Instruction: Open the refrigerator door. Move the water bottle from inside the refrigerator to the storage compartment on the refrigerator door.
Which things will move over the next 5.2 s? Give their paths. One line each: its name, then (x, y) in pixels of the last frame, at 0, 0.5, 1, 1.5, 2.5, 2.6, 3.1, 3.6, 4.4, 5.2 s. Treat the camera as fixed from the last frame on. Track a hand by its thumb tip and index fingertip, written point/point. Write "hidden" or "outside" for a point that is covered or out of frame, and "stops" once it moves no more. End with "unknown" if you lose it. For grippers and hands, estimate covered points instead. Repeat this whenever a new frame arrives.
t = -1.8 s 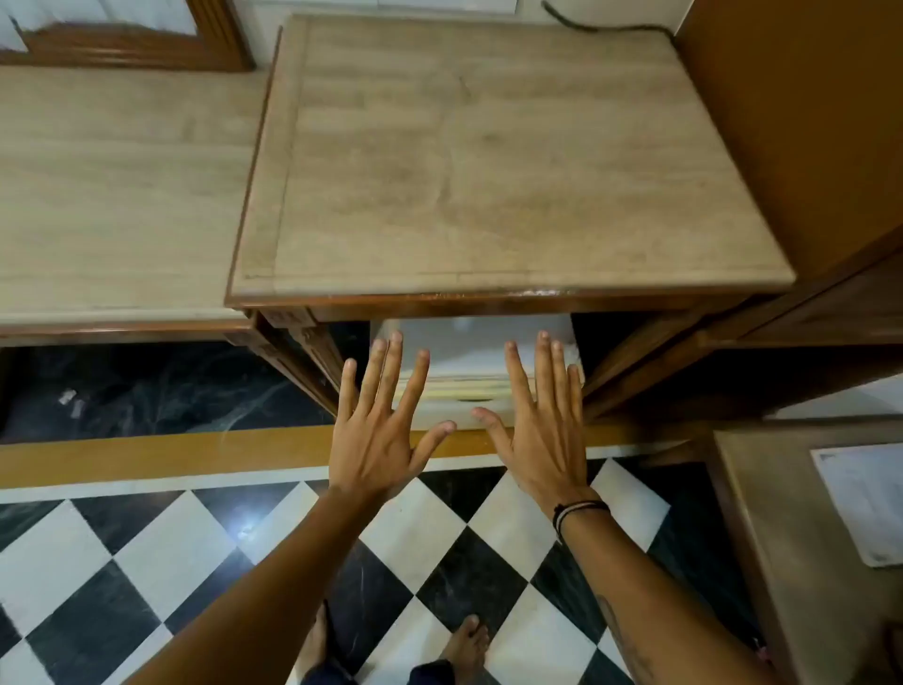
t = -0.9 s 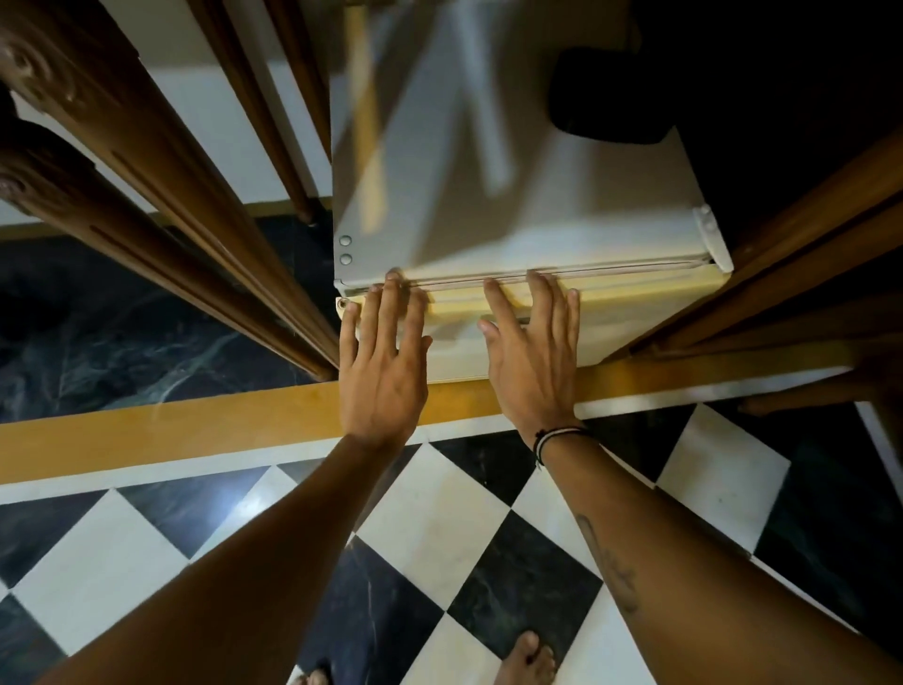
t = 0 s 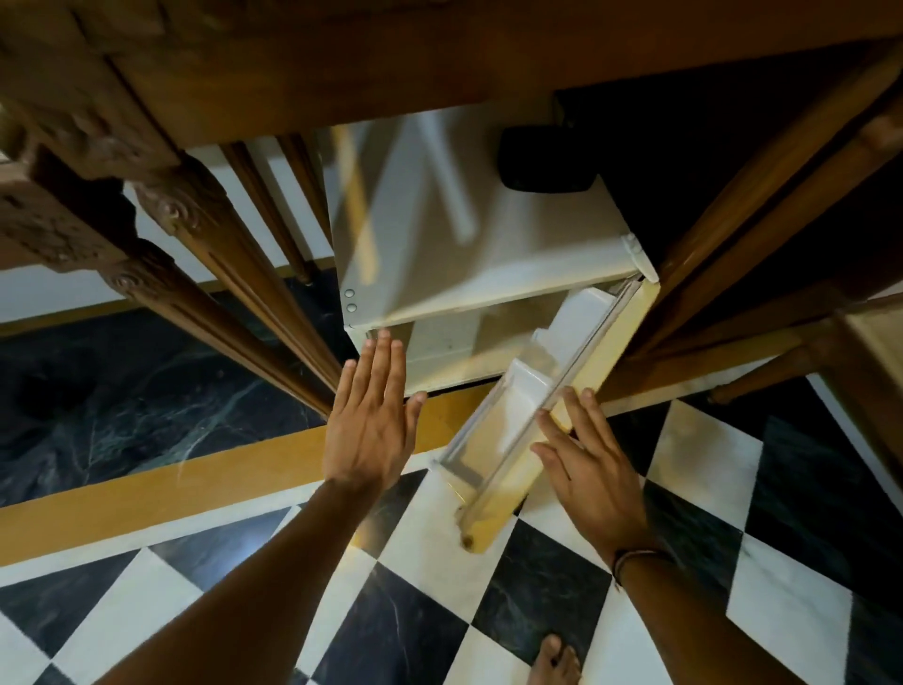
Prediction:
white mini refrigerator door: (543, 421) (619, 474) (669, 483) stops
clear water bottle with pink cap: hidden (554, 456) (554, 456) (554, 456) (562, 451) (563, 449) (572, 455) (556, 422) (555, 410) (544, 420)
left hand: (418, 390)/(389, 339) (397, 335)/(371, 293) (395, 323)/(375, 289) (399, 325)/(377, 291) (393, 313)/(382, 287) stops
right hand: (539, 446)/(546, 417) (651, 480)/(660, 470) (511, 448)/(521, 415) (566, 440)/(573, 411) (585, 456)/(592, 431) (586, 452)/(593, 426) (591, 461)/(601, 431) (562, 403)/(583, 386) (562, 389)/(579, 364) (485, 362)/(503, 340)

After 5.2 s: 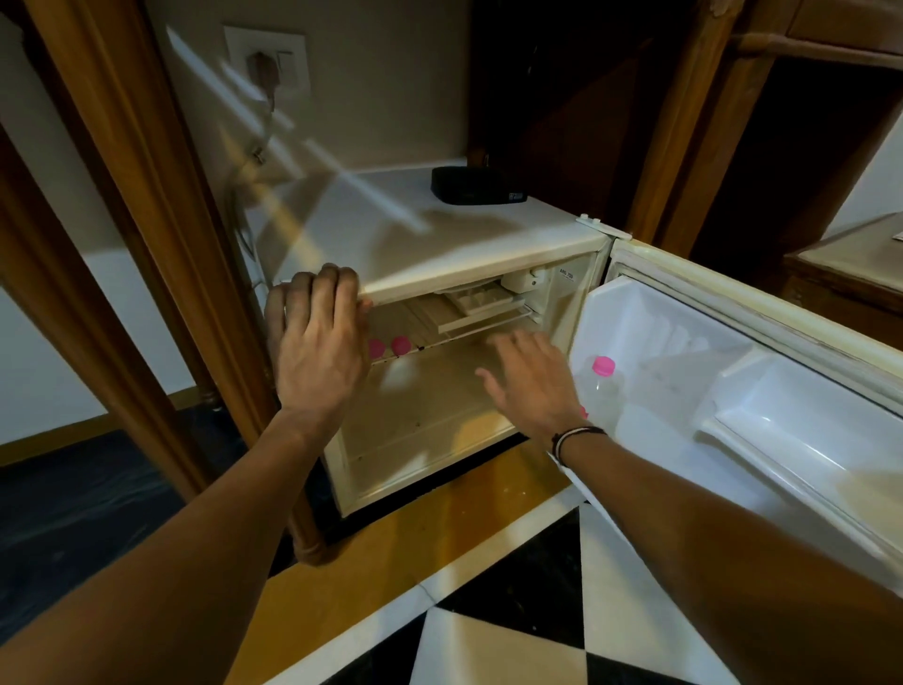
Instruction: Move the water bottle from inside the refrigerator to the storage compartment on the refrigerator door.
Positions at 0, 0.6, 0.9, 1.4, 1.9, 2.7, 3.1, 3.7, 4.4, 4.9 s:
clear water bottle with pink cap: (394, 333) (402, 333) (405, 333) (471, 354) (625, 441) (618, 440) (623, 444) (623, 436) stops
clear water bottle with pink cap: (374, 343) (374, 343) (374, 343) (374, 343) (374, 343) (374, 343) (374, 343) (374, 343) (374, 343) (412, 334)
right hand: (480, 368)/(493, 341) (393, 349)/(378, 314) (432, 349)/(423, 316) (504, 313)/(507, 304) (608, 370)/(626, 347) (615, 375)/(633, 361) (620, 389)/(635, 370) (493, 375)/(515, 319) (362, 349)/(377, 319) (441, 348)/(444, 328)

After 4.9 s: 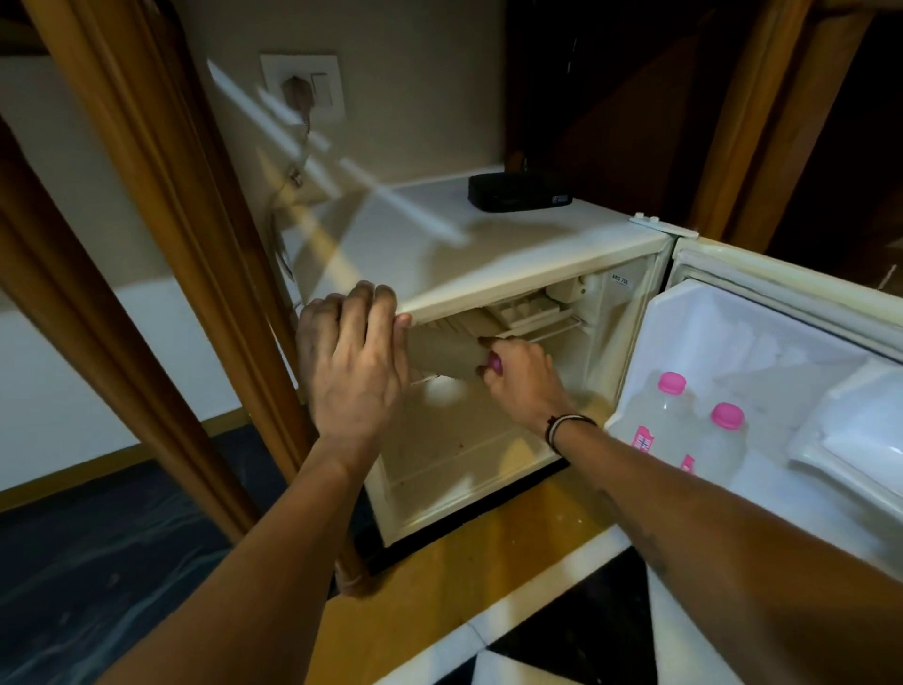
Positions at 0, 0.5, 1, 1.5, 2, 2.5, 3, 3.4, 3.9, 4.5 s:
white mini refrigerator door: (783, 438) (783, 438) (783, 438) (783, 438) (783, 438) (783, 438) (783, 438) (783, 438) (783, 438) outside
clear water bottle with pink cap: (454, 353) (663, 447) (752, 493) (764, 499) (764, 524) (765, 539) (762, 526) (777, 531) (796, 544) (796, 544)
left hand: (388, 310)/(371, 296) (388, 320)/(376, 296) (392, 323)/(380, 297) (389, 318)/(374, 293) (388, 315)/(372, 293) (389, 319)/(371, 291) (387, 315)/(369, 291) (389, 320)/(372, 294) (394, 327)/(374, 301) (393, 330)/(376, 297)
right hand: (486, 367)/(488, 345) (627, 341)/(670, 360) (693, 390)/(713, 355) (707, 395)/(728, 359) (730, 435)/(749, 424) (740, 483)/(743, 434) (755, 458)/(757, 432) (755, 450)/(754, 428) (730, 356)/(755, 267) (750, 387)/(801, 299)

